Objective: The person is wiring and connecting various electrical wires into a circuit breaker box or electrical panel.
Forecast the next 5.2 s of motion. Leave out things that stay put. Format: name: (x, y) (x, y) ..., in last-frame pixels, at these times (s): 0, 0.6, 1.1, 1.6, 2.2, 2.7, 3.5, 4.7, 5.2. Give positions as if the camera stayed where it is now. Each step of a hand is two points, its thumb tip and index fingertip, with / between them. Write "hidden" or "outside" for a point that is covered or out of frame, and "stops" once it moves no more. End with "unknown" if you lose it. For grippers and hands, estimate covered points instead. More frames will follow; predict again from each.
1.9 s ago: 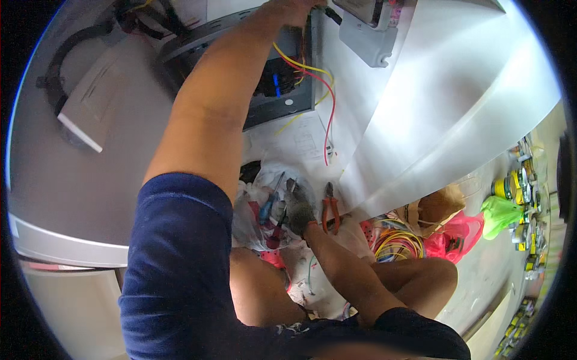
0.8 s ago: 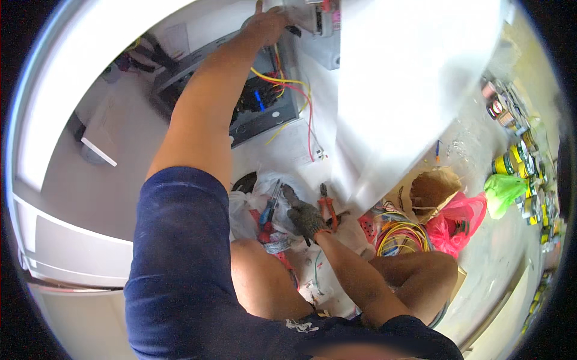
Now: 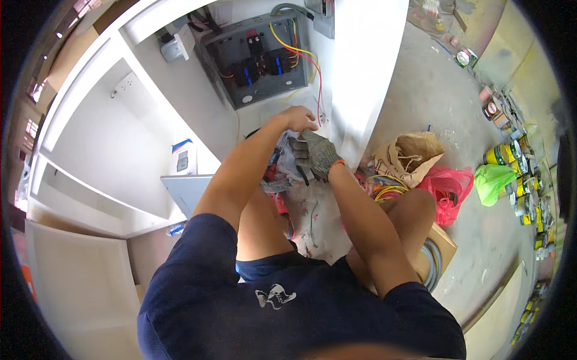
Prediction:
yellow wire: (309, 54) (297, 50) (300, 61) (277, 80) (258, 88) (256, 89) (262, 99) (256, 89) (255, 95)
red wire: (318, 72) (304, 57) (302, 106) (301, 61) stops
left hand: (315, 132)/(311, 120) (287, 60)/(288, 61) (292, 49)/(289, 54) (270, 49)/(270, 52) (252, 54)/(256, 56) (241, 50)/(245, 48) (237, 45)/(241, 43) (241, 42)/(243, 42) (243, 45)/(244, 44)
right hand: (302, 137)/(297, 139) (307, 68)/(311, 56) (299, 64)/(302, 60) (280, 104)/(283, 98) (262, 109)/(262, 100) (273, 124)/(274, 111) (284, 158)/(281, 140) (276, 152)/(275, 131) (277, 149)/(277, 134)

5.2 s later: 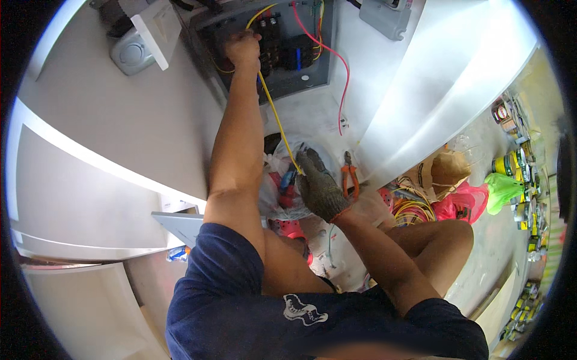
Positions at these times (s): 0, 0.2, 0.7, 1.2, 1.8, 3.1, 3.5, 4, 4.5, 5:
yellow wire: (270, 101) (272, 101) (284, 86) (304, 74) (306, 77) (266, 94) (268, 92) (265, 103) (270, 104) (271, 92)
left hand: (251, 28)/(253, 28) (256, 34)/(256, 33) (248, 31)/(256, 29) (271, 9)/(271, 15) (275, 15)/(271, 21) (231, 30)/(232, 28) (224, 28)/(227, 25) (224, 26)/(228, 25) (226, 27)/(228, 27) (231, 26)/(237, 23)
right hand: (302, 178)/(301, 156) (302, 173)/(302, 151) (323, 153)/(322, 141) (331, 145)/(330, 137) (324, 125)/(323, 112) (300, 158)/(298, 139) (296, 154)/(290, 144) (302, 176)/(297, 165) (298, 174)/(293, 160) (301, 143)/(297, 136)

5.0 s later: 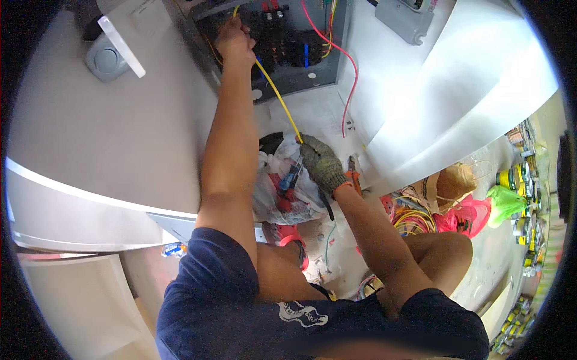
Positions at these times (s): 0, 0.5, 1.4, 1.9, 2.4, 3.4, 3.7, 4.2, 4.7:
yellow wire: (275, 90) (274, 87) (284, 87) (262, 86) (279, 87) (293, 76) stops
red wire: (352, 61) (352, 61) (298, 52) (275, 81) (287, 89) (272, 73) (283, 91) (290, 87) (287, 81)
left hand: (235, 18)/(241, 16) (246, 20)/(248, 20) (258, 21)/(261, 23) (239, 19)/(244, 14) (253, 26)/(257, 22) (259, 21)/(262, 18) (257, 25)/(258, 23) (266, 24)/(268, 21) (266, 23)/(269, 22)
right hand: (303, 147)/(300, 139) (305, 160)/(304, 151) (301, 53)/(299, 47) (246, 32)/(248, 28) (249, 30)/(253, 28) (282, 51)/(286, 37) (346, 254)/(343, 228) (355, 298)/(358, 290) (371, 317)/(375, 316)

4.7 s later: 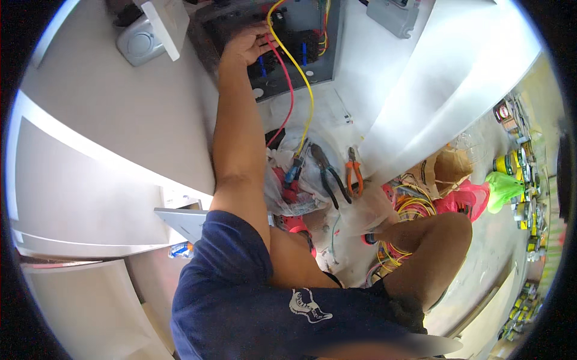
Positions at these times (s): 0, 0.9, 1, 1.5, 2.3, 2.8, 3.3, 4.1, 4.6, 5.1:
red wire: (288, 77) (289, 80) (289, 80) (292, 85) (303, 70) stops
left hand: (266, 24)/(269, 23) (264, 26)/(268, 24) (264, 26)/(268, 24) (265, 25)/(268, 24) (259, 24)/(260, 21) (251, 22)/(255, 23) stops

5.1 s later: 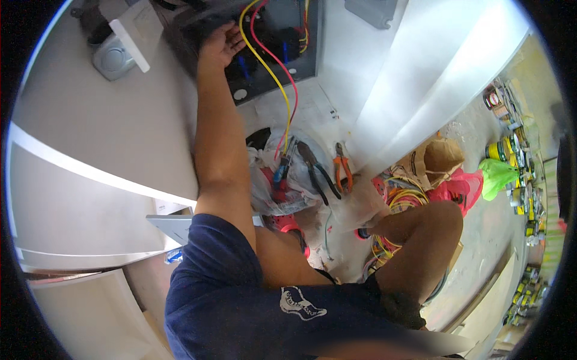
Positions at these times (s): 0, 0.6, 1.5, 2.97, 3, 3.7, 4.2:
left hand: (230, 24)/(234, 25) (227, 20)/(231, 25) (225, 21)/(230, 23) (210, 19)/(216, 23) (211, 19)/(217, 23) (207, 21)/(214, 22) (200, 17)/(205, 18)

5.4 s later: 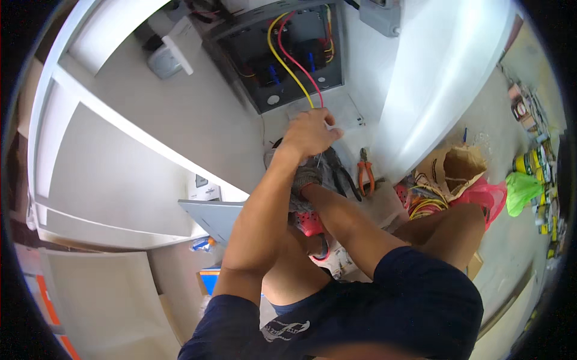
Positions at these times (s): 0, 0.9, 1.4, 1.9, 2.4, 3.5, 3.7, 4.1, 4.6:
blue-handled screwdriver: hidden hidden hidden (308, 52) (296, 55) (312, 60) (315, 61) (310, 56) (302, 50)
left hand: (342, 130)/(329, 122) (309, 93)/(303, 96) (290, 85)/(287, 88) (286, 86)/(283, 89) (287, 83)/(284, 87) (271, 82)/(271, 84) (272, 83)/(271, 86) (273, 85)/(273, 86) (281, 82)/(278, 88)
right hand: (291, 160)/(307, 152) (294, 184)/(302, 173) (305, 189)/(314, 180) (307, 61)/(312, 50) (296, 61)/(298, 55) (282, 54)/(284, 52) (283, 54)/(288, 48) (282, 55)/(286, 47) (299, 54)/(304, 47)

